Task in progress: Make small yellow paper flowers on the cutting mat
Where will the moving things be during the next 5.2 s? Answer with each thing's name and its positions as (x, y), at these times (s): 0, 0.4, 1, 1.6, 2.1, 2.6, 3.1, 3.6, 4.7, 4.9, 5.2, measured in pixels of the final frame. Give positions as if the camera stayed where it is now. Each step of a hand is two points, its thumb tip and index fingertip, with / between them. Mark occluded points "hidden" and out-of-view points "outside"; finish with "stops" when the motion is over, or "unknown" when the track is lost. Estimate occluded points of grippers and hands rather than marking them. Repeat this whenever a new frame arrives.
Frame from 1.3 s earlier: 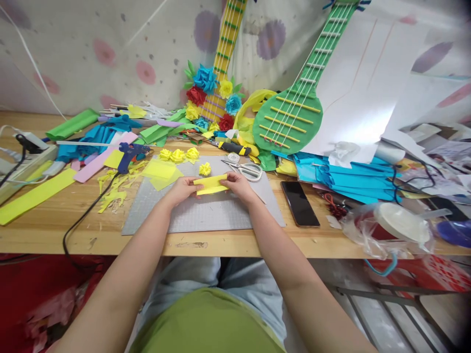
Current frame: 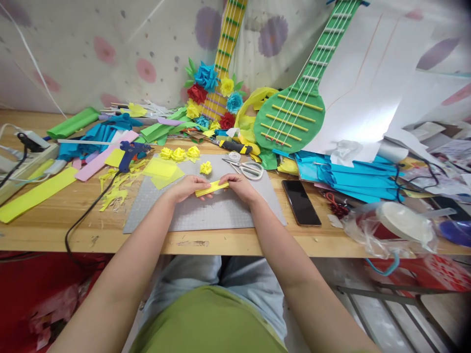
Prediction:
yellow crepe paper piece: (211, 188) (212, 188) (212, 188) (214, 182) (214, 183) (215, 183) (218, 184) (219, 181) (218, 185) (218, 179) (218, 178)
left hand: (213, 187)/(215, 189) (219, 191)/(218, 194) (218, 192)/(218, 197) (223, 185)/(219, 189) (224, 181)/(220, 186) (223, 179)/(221, 185) (225, 182)/(223, 186) (220, 183)/(217, 188) (226, 190)/(221, 193) (225, 184)/(221, 188) (225, 182)/(222, 184)
right hand: (227, 185)/(221, 185) (227, 185)/(222, 185) (228, 186)/(222, 187) (219, 178)/(223, 168) (219, 179)/(223, 169) (220, 175)/(226, 166) (226, 168)/(227, 168) (224, 171)/(227, 172) (221, 174)/(224, 173) (218, 176)/(223, 167) (218, 172)/(225, 170)

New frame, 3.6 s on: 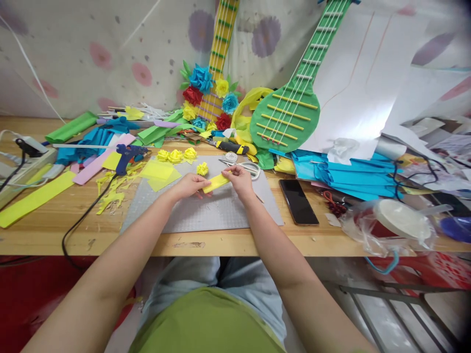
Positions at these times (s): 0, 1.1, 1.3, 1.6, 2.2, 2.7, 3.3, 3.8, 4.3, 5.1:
yellow crepe paper piece: (216, 182) (214, 186) (214, 180) (214, 179) (204, 174) (199, 174) (198, 176) (200, 177) (201, 177) (185, 181)
white-handled scissors: (244, 169) (244, 169) (244, 169) (244, 169) (241, 167) (234, 175) (231, 186) (221, 189) (221, 188) (242, 168)
left hand: (216, 184)/(214, 189) (222, 191)/(217, 194) (221, 185)/(217, 189) (221, 183)/(218, 185) (210, 179)/(210, 179) (205, 179)/(206, 178) (203, 180)/(203, 180) (206, 183)/(205, 182) (207, 183)/(206, 183) (184, 174)/(185, 175)
right hand: (220, 172)/(223, 173) (217, 175)/(221, 174) (214, 177)/(219, 168) (214, 173)/(221, 171) (248, 172)/(248, 169) (238, 188)/(241, 175) (228, 198)/(234, 189) (217, 198)/(226, 192) (218, 197)/(229, 193) (249, 174)/(252, 170)

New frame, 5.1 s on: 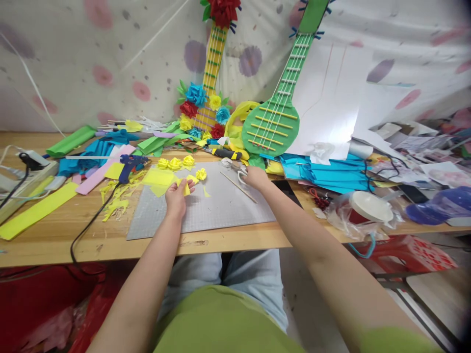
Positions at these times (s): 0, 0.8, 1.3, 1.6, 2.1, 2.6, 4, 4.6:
yellow crepe paper piece: (186, 185) (182, 186) (195, 184) (194, 189) (195, 191) (194, 190) stops
left hand: (186, 179)/(186, 180) (179, 182)/(182, 179) (194, 185)/(194, 181) (200, 189)/(201, 183) (198, 186)/(201, 184) (197, 185)/(200, 183) (194, 182)/(194, 184) (190, 182)/(189, 182)
right hand: (244, 177)/(247, 174) (190, 182)/(192, 183) (202, 180)/(198, 179) (201, 186)/(196, 180) (200, 186)/(198, 181) (199, 185)/(197, 181) (198, 186)/(200, 183) (195, 187)/(199, 184)

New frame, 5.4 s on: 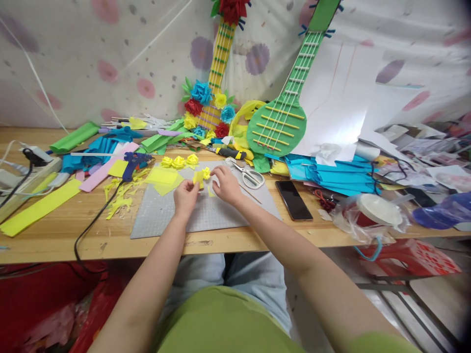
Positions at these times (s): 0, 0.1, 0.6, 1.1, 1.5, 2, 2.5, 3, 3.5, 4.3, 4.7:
yellow crepe paper piece: (199, 179) (200, 177) (205, 177) (213, 186) (213, 185) (213, 184) (210, 182) (207, 180) (203, 179) (198, 176) (197, 173)
white-handled scissors: (248, 176) (248, 176) (248, 176) (248, 176) (248, 176) (248, 176) (248, 176) (248, 176) (248, 176) (250, 168) (225, 184)
left hand: (200, 182)/(198, 185) (201, 183)/(199, 184) (203, 187)/(200, 179) (215, 184)/(217, 186) (217, 187)/(217, 187) (217, 187)/(216, 185) (213, 187)/(212, 184) (212, 184)/(211, 182) (210, 182)/(207, 179) (203, 177)/(202, 176) (201, 173)/(200, 174)
right hand: (212, 182)/(209, 178) (208, 182)/(210, 178) (208, 180)/(214, 172) (217, 186)/(216, 178) (218, 182)/(220, 176) (214, 187)/(218, 177) (213, 187)/(216, 177) (213, 186)/(216, 176) (223, 180)/(225, 175) (249, 178)/(251, 173) (218, 192)/(222, 188)

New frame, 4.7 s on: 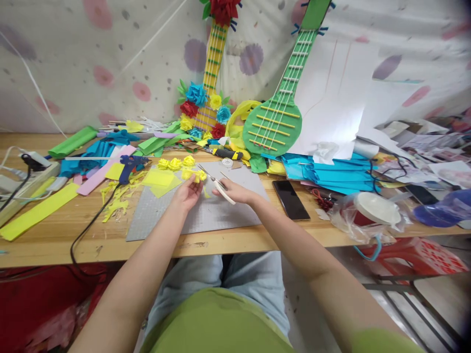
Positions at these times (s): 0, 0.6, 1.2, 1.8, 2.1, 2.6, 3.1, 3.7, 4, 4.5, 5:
yellow crepe paper piece: (191, 176) (194, 176) (196, 177) (197, 178) (198, 180) (199, 183) (201, 184) (204, 186) stops
white-handled scissors: (217, 185) (217, 188) (219, 190) (222, 192) (223, 191) (223, 194) (225, 192) (227, 193) (228, 192) (229, 187) (233, 178)
left hand: (195, 175)/(194, 176) (199, 176)/(197, 174) (200, 178)/(199, 174) (202, 181)/(200, 177) (202, 182)/(200, 179) (202, 185)/(201, 183) (204, 186)/(203, 182) (208, 187)/(206, 184) (207, 188)/(207, 186) (210, 189)/(209, 186) (210, 185)/(208, 182)
right hand: (212, 193)/(217, 190) (210, 192)/(216, 195) (212, 194)/(221, 196) (216, 197)/(223, 197) (217, 199)/(225, 199) (221, 201)/(227, 201) (223, 200)/(229, 200) (223, 200)/(231, 200) (224, 200)/(232, 201) (223, 193)/(228, 195) (226, 189)/(231, 188)

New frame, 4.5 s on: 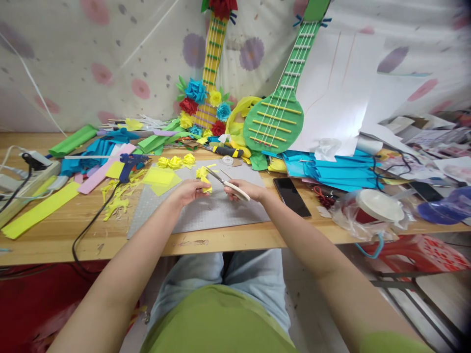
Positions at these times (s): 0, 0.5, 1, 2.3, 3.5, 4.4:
yellow crepe paper piece: (206, 186) (206, 185) (208, 180) (205, 177) (206, 178) (200, 173)
white-handled scissors: (229, 184) (233, 176) (227, 169) (230, 168) (226, 166) (230, 177)
left hand: (210, 187)/(209, 184) (210, 183)/(208, 180) (213, 177)/(213, 175) (211, 175)/(209, 175) (212, 176)/(211, 176) (206, 171)/(205, 171)
right hand: (223, 191)/(228, 193) (226, 186)/(231, 185) (213, 179)/(222, 173) (219, 176)/(224, 173) (215, 173)/(222, 171) (222, 180)/(226, 184)

